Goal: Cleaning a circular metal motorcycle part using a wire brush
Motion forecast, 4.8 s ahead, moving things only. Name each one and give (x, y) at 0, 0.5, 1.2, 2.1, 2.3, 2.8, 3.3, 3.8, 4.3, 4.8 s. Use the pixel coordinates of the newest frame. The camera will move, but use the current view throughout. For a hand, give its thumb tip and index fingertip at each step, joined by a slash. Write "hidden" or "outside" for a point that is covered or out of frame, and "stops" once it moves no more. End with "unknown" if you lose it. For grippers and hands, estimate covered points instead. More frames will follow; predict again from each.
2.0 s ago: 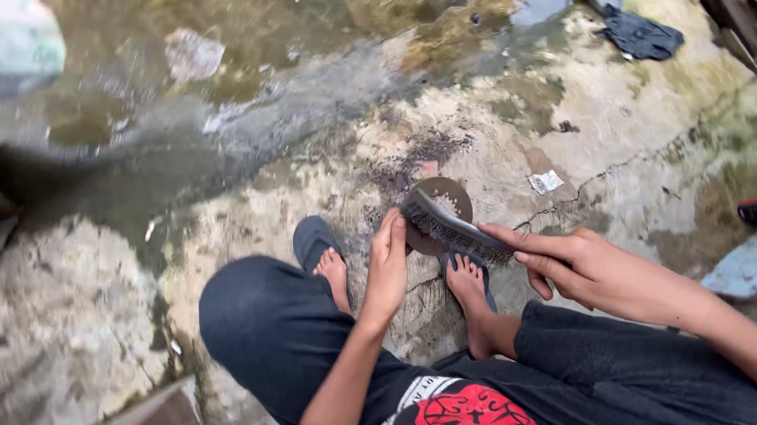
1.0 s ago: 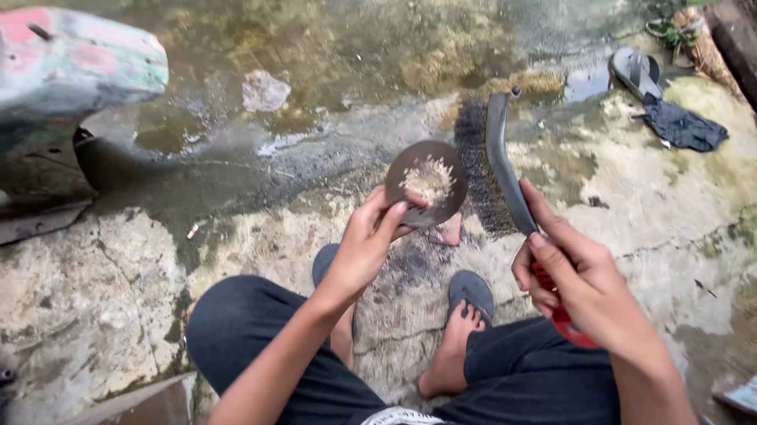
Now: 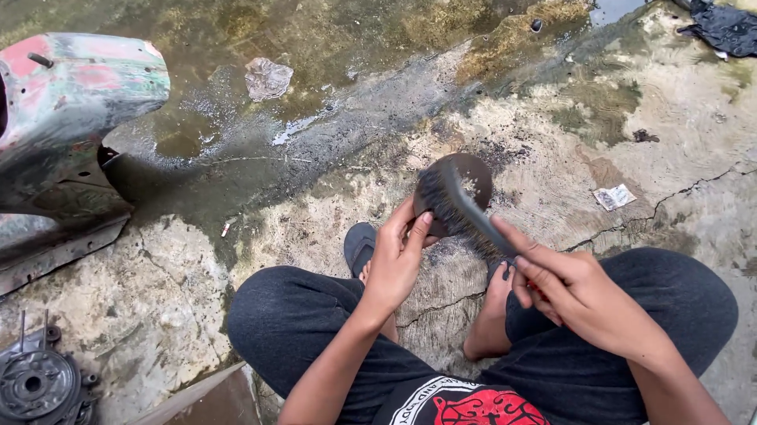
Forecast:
rusty toothed metal ring plate: (454, 194) (439, 209) (426, 222) (418, 231) (413, 222) (414, 222) (414, 226) (417, 210) (427, 204) (431, 213)
wire brush with red handle: (497, 240) (484, 244) (496, 244) (506, 249) (508, 250) (512, 251) (507, 254) (497, 244) (469, 236) (463, 230)
left hand: (430, 215)/(435, 188) (420, 225)/(430, 219) (416, 227)/(431, 230) (405, 234)/(424, 239) (415, 240)/(426, 238) (403, 248)/(424, 241) (414, 245)/(418, 250) (425, 242)/(424, 220) (426, 236)/(428, 220) (415, 230)/(427, 225)
right hand: (522, 267)/(493, 219) (518, 272)/(484, 230) (524, 267)/(492, 225) (530, 269)/(498, 223) (535, 272)/(501, 227) (540, 273)/(508, 230) (535, 275)/(501, 231) (523, 268)/(492, 219) (506, 274)/(482, 237) (502, 266)/(478, 235)

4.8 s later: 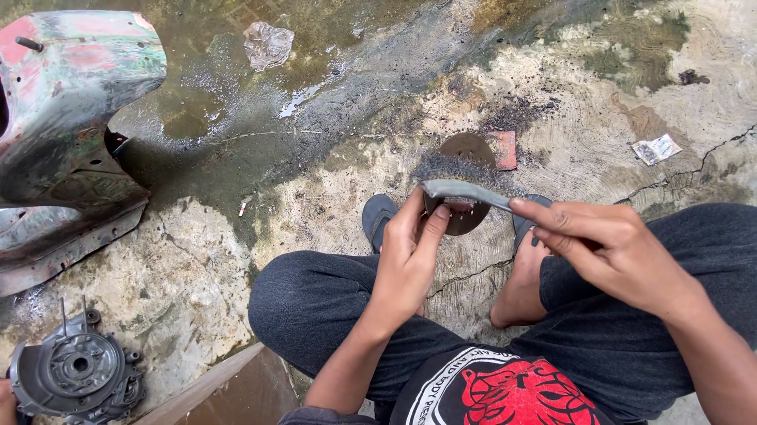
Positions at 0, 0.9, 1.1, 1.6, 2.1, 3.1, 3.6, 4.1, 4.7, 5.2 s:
rusty toothed metal ring plate: (461, 184) (452, 185) (451, 179) (445, 180) (442, 179) (440, 181) (439, 174) (445, 177) (451, 178) (444, 177)
wire brush with red handle: (497, 201) (488, 197) (484, 211) (495, 181) (475, 194) (483, 174) (481, 189) (486, 179) (488, 176) (468, 204)
left hand: (445, 206)/(457, 198) (425, 202)/(427, 174) (414, 214)/(420, 216) (425, 195)/(427, 164) (414, 191)/(424, 175) (421, 192)/(427, 168) (422, 186)/(426, 167) (429, 189)/(430, 162) (435, 187)/(440, 167) (424, 191)/(437, 187)
right hand: (544, 238)/(515, 205) (553, 228)/(505, 207) (542, 239)/(495, 221) (547, 221)/(513, 191) (527, 234)/(494, 206) (529, 221)/(498, 184) (522, 237)/(493, 201) (524, 233)/(499, 192) (531, 230)/(502, 188) (516, 242)/(487, 208)

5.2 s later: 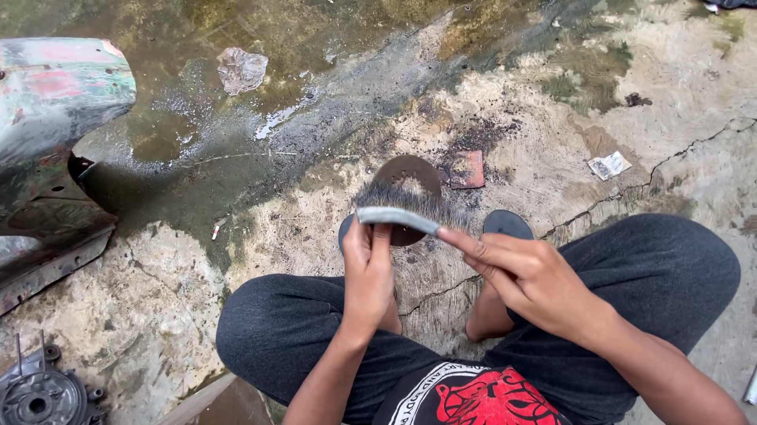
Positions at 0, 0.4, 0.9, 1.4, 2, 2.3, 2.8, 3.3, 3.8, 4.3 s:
wire brush with red handle: (428, 224) (436, 208) (427, 216) (448, 187) (442, 193) (436, 208) (433, 212) (447, 189) (427, 219) (444, 195)
left hand: (386, 214)/(399, 209) (388, 210)/(398, 196) (380, 214)/(388, 207) (389, 208)/(396, 186) (392, 211)/(396, 183) (380, 210)/(392, 187) (378, 210)/(386, 187) (383, 205)/(392, 177) (371, 220)/(379, 201) (383, 208)/(392, 181)
right hand: (474, 259)/(445, 228) (478, 251)/(449, 216) (472, 256)/(442, 225) (487, 234)/(462, 197) (487, 238)/(457, 204) (472, 241)/(440, 211) (470, 250)/(440, 223) (483, 233)/(458, 199) (469, 253)/(438, 225) (479, 236)/(450, 205)

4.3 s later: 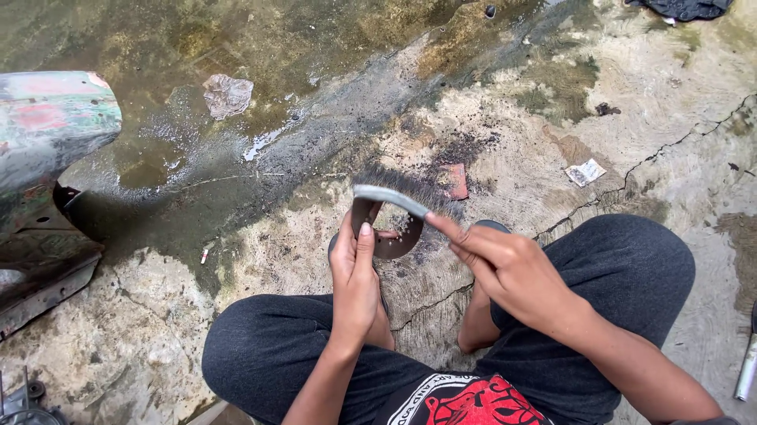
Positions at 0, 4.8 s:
rusty toothed metal ring plate: (388, 216) (470, 163)
wire brush with red handle: (420, 209) (535, 208)
right hand: (455, 247)/(426, 219) (506, 148)/(496, 164)

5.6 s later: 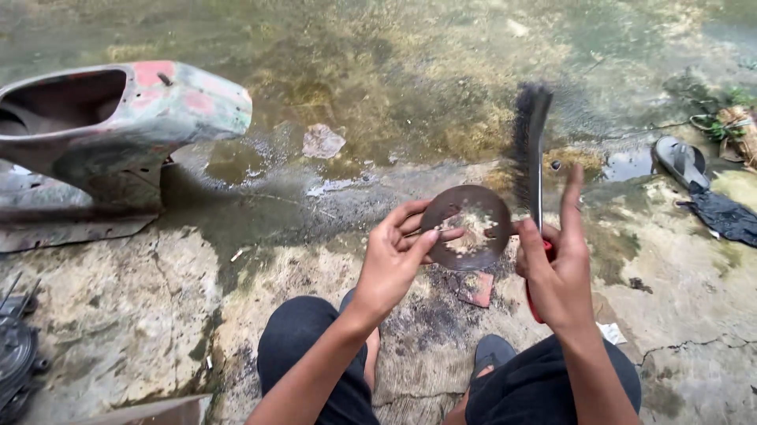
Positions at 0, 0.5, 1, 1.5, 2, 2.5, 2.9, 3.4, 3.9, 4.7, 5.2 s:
rusty toothed metal ring plate: (466, 228) (444, 208) (440, 208) (439, 222) (411, 228) (417, 232) stops
wire brush with red handle: (536, 198) (461, 222) (434, 241) (443, 249) (443, 254) (451, 241) (443, 252) (454, 243) (441, 258) (460, 246) (450, 256)
left hand: (437, 233)/(435, 198) (422, 229)/(406, 198) (412, 238)/(410, 216) (409, 244)/(406, 222) (391, 238)/(386, 211) (395, 242)/(390, 213) (401, 245)/(395, 216) stops
right hand: (537, 221)/(583, 171) (485, 268)/(475, 232) (467, 280)/(455, 247) (470, 290)/(455, 255) (474, 292)/(455, 257) (475, 287)/(461, 250) (471, 292)/(456, 255) (479, 287)/(466, 248) (473, 295)/(457, 260) (489, 288)/(474, 253) (479, 295)/(464, 261)

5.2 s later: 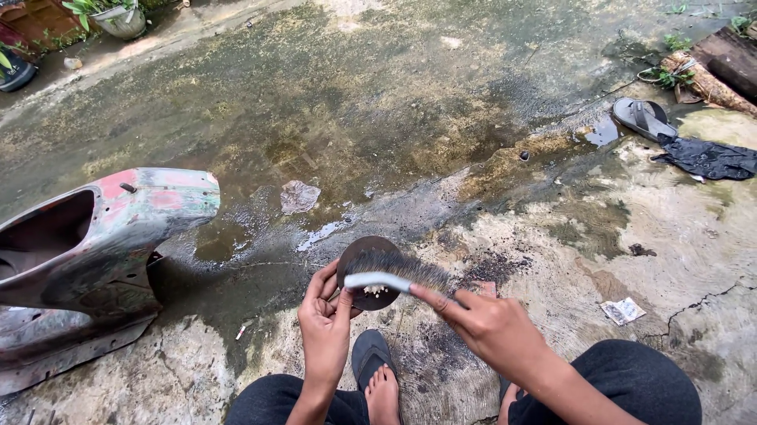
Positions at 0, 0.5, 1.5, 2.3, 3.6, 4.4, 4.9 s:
rusty toothed metal ring plate: (370, 273) (375, 273) (375, 275) (376, 275) (378, 276) (396, 283) (394, 282)
wire brush with red handle: (406, 283) (415, 269) (414, 274) (409, 284) (411, 288) (441, 278) (436, 288)
left hand: (353, 287)/(344, 260) (356, 286)/(347, 261) (357, 287)/(348, 261) (357, 287)/(350, 261) (359, 289)/(350, 263) (378, 292)/(372, 267) (377, 291)/(373, 266)
right hand: (445, 313)/(418, 286) (455, 303)/(427, 273) (454, 306)/(426, 278) (450, 312)/(422, 282) (450, 315)/(424, 286) (479, 316)/(456, 284) (476, 323)/(452, 291)

